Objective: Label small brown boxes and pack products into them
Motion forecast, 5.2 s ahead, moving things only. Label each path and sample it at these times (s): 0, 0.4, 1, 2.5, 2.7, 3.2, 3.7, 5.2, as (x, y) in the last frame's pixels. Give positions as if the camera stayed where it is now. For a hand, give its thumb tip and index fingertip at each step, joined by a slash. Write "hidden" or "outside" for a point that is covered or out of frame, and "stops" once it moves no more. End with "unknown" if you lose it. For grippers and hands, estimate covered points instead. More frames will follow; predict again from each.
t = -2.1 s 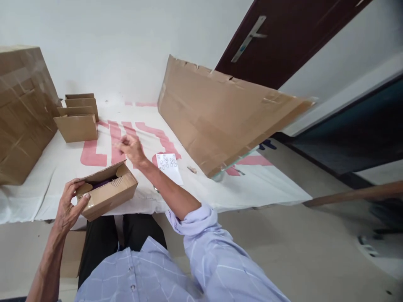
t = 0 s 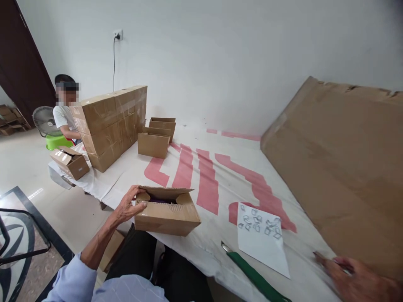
small brown cardboard box: (166, 212) (166, 207) (167, 204) (167, 202) (167, 201) (162, 202) (164, 204) (175, 213)
purple tissue pack: (162, 200) (162, 200) (162, 200) (162, 200) (162, 200) (162, 200) (162, 200) (162, 209)
left hand: (145, 204)/(146, 194) (146, 200)/(147, 192) (148, 198)/(148, 190) (148, 197)/(147, 184) (150, 198)/(147, 180) (145, 189)/(148, 181) (150, 202)/(150, 181) (153, 225)/(148, 190)
right hand: (318, 254)/(312, 249) (324, 252)/(326, 259) (318, 251)/(317, 258) unknown

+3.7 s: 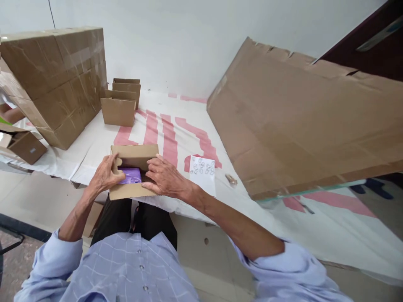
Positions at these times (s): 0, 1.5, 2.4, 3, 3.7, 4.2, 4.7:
small brown cardboard box: (133, 172) (144, 178) (144, 171) (144, 171) (144, 171) (146, 168) (134, 140)
purple tissue pack: (130, 175) (136, 175) (138, 131) (134, 123) (134, 83) (118, 122) (109, 122)
left hand: (121, 174)/(118, 153) (126, 193)/(117, 163) (132, 142)/(126, 128) (128, 125)/(127, 132) (130, 96)/(128, 60) (111, 124)/(115, 117) (118, 114)/(115, 113)
right hand: (142, 182)/(147, 180) (146, 168)/(145, 172) (162, 121)/(144, 131) (149, 121)/(140, 125) (154, 100)/(160, 70) (161, 152)/(162, 149) (158, 132)/(156, 134)

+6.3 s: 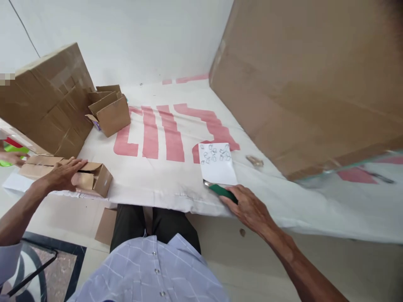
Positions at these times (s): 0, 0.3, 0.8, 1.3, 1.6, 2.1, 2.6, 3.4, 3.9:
small brown cardboard box: hidden (125, 179) (134, 180) (137, 182) (137, 183) (137, 182) (139, 182) (136, 179) (136, 182)
green utility knife: (221, 191) (247, 194) (239, 188) (155, 173) (133, 174) (186, 177) (149, 171) (183, 183) (183, 183)
white label sheet: (217, 163) (217, 163) (210, 164) (205, 160) stops
right hand: (221, 196)/(221, 193) (249, 198)/(245, 193) (241, 192)/(236, 186) (156, 174)/(154, 176) (133, 174)/(135, 178) (181, 175)/(184, 176) (145, 172)/(152, 175) (155, 172)/(151, 169) (136, 179)/(134, 182)

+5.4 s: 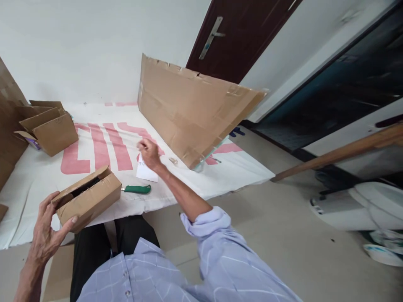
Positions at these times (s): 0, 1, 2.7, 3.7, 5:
small brown cardboard box: (88, 199) (87, 200) (85, 195) (92, 196) (98, 198)
left hand: (74, 214)/(66, 200) (74, 214)/(65, 199) (63, 199)/(60, 190) (70, 210)/(63, 193) (85, 229)/(63, 189)
right hand: (139, 145)/(137, 148) (172, 163)/(171, 162) (175, 157)/(179, 155) (179, 160)/(179, 166) (106, 191)/(101, 193)

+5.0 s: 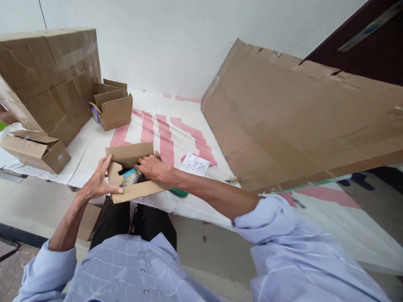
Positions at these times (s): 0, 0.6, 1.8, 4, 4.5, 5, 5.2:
small brown cardboard box: (135, 174) (136, 179) (133, 173) (109, 133) (113, 119) (117, 106) (117, 106)
colorful printed packet: (130, 176) (135, 158) (131, 135) hidden hidden hidden hidden
left hand: (122, 192)/(113, 153) (116, 181)/(109, 148) (120, 134)/(121, 135) (108, 142)/(107, 138) unknown
right hand: (144, 171)/(139, 171) (152, 150)/(147, 153) (142, 135)/(140, 135) (116, 118)/(118, 118) (137, 131)/(136, 124) (157, 150)/(156, 145) (145, 165)/(142, 158)

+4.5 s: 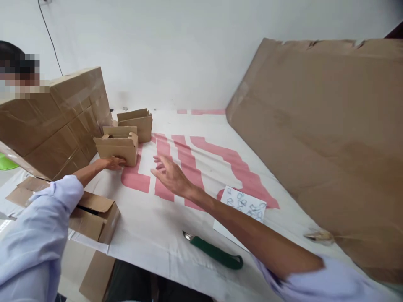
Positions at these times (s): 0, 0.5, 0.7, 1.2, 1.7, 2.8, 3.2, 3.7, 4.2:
small brown cardboard box: (123, 150) (127, 135) stops
small brown cardboard box: (91, 216) (91, 216) (91, 216) (103, 219) (140, 235) (139, 230) (139, 227) (134, 230) (135, 227)
green utility knife: (214, 252) (214, 252) (214, 252) (211, 252) (209, 253) (213, 228) (208, 273) hidden hidden
right hand: (151, 170)/(149, 160) (183, 202)/(179, 190) (166, 227)/(161, 211) (167, 242)/(162, 226) (216, 259)/(214, 251) (213, 232)/(215, 229) (186, 237)/(182, 230) (132, 228)/(137, 235) (148, 232)/(151, 239)

